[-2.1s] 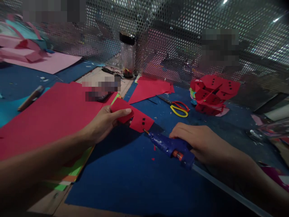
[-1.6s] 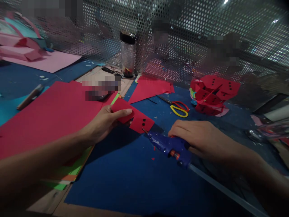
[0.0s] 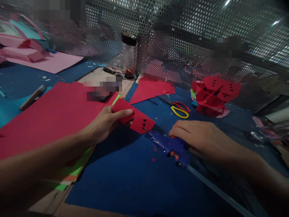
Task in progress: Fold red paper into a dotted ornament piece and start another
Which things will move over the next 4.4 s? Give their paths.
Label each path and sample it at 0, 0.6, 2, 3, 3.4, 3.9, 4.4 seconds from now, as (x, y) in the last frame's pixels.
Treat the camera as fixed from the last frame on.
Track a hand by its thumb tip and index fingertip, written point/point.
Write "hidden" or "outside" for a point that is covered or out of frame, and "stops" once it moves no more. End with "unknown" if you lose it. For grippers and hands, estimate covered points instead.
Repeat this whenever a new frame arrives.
blue hot glue gun: (170, 147) (169, 146) (167, 145) (167, 142) (167, 142) (167, 144) (172, 127)
right hand: (182, 136)/(173, 140) (172, 147)/(167, 142) (169, 146)/(166, 142) (169, 145)/(166, 141) (169, 145)/(167, 141) (169, 146)/(166, 141) (167, 133)/(167, 131)

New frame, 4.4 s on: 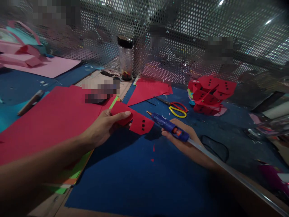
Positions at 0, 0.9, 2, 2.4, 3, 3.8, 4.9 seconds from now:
red notched paper piece with black dots: (133, 118) (143, 123) (146, 127) (144, 121) (147, 121) stops
blue hot glue gun: (170, 127) (173, 117) (175, 114) (164, 135) (159, 135) (158, 137) (157, 137)
left hand: (131, 113)/(131, 115) (134, 116)/(134, 109) (135, 119)/(134, 117) (134, 116)/(132, 113) (135, 117)/(135, 117) (136, 119)/(135, 118) (136, 119)/(135, 119)
right hand: (165, 133)/(165, 131) (163, 126)/(164, 126) (167, 122)/(168, 121) (158, 141)/(162, 142) (154, 140)/(160, 144) (158, 143)/(161, 141) (158, 143)/(162, 141)

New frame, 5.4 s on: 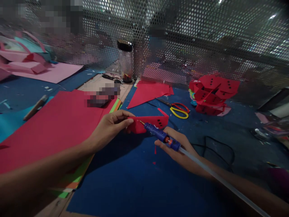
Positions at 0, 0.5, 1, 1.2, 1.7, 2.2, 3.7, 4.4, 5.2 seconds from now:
red notched paper piece with black dots: (147, 122) (144, 118) (134, 101) (132, 99) (134, 102) (136, 103) (148, 125) (149, 126) (149, 127)
blue hot glue gun: (162, 136) (164, 132) (166, 130) (167, 128) (163, 133) (161, 132) (163, 146) stops
left hand: (135, 120)/(135, 119) (132, 116)/(132, 116) (121, 105)/(119, 104) (119, 103)/(117, 102) (122, 105)/(120, 104) (123, 107)/(122, 105) (136, 120)/(136, 120) (137, 123)/(137, 122) (137, 123)/(138, 123)
right hand: (157, 141)/(165, 144) (158, 139)/(161, 140) (161, 137)/(162, 137) (161, 135)/(163, 136) (161, 139)/(170, 143) (160, 139)/(169, 143) (167, 144)/(162, 143) (165, 142)/(161, 139) (166, 143)/(161, 140)

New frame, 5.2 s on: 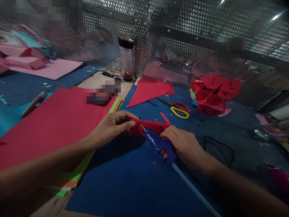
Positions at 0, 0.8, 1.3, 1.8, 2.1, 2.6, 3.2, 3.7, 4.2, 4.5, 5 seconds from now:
red notched paper piece with black dots: (149, 126) (149, 124) (149, 124) (149, 124) (149, 124) (149, 124) (149, 124) (148, 123) (148, 123) (147, 123) (144, 115)
blue hot glue gun: (161, 146) (161, 144) (160, 144) (160, 143) (160, 144) (160, 143) (160, 143) (161, 145) (166, 140) (174, 142) (175, 142)
left hand: (138, 122)/(138, 122) (137, 120)/(136, 119) (137, 120)/(137, 120) (137, 120)/(137, 120) (137, 120)/(137, 120) (137, 120)/(137, 120) (136, 120)/(137, 120) (136, 119)/(136, 119) (136, 119)/(137, 120) (136, 119)/(136, 120) (131, 113)/(131, 113)
right hand: (166, 142)/(162, 139) (162, 147)/(161, 143) (162, 146)/(161, 144) (163, 145)/(162, 144) (165, 146)/(162, 145) (166, 146)/(164, 145) (164, 146)/(163, 144) (163, 148)/(159, 145) (166, 144)/(163, 138) (168, 141)/(167, 138) (169, 139)/(167, 139)

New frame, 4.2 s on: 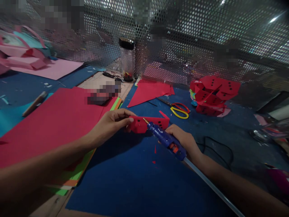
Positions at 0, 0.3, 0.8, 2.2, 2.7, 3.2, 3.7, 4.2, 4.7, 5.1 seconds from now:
red notched paper piece with black dots: (148, 123) (147, 123) (143, 115) (137, 103) (137, 104) (145, 117) (148, 122) (148, 124) stops
blue hot glue gun: (166, 140) (174, 142) (174, 142) (159, 132) (162, 133) (166, 137) (163, 144) stops
left hand: (137, 119)/(137, 120) (136, 119)/(136, 120) (131, 113)/(131, 113) (124, 105)/(124, 103) (124, 106)/(124, 105) (132, 115)/(133, 114) (136, 119)/(135, 119) (136, 119)/(136, 120) stops
right hand: (166, 144)/(162, 138) (167, 141)/(166, 138) (168, 139)/(167, 138) (159, 140)/(168, 143) (159, 141)/(167, 143) (160, 143)/(164, 142) (165, 148)/(159, 142) (165, 148)/(160, 142) (166, 147)/(160, 142) (163, 146)/(160, 142)

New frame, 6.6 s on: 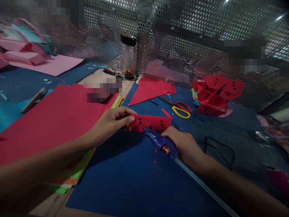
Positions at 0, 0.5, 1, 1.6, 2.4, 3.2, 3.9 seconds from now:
blue hot glue gun: (162, 143) (162, 143) (162, 144) (162, 144) (162, 144) (161, 144) (166, 138)
right hand: (166, 146)/(160, 141) (167, 145)/(160, 141) (165, 146)/(161, 142) (164, 146)/(163, 144) (165, 146)/(164, 145) (165, 146)/(164, 146) (166, 144)/(164, 139)

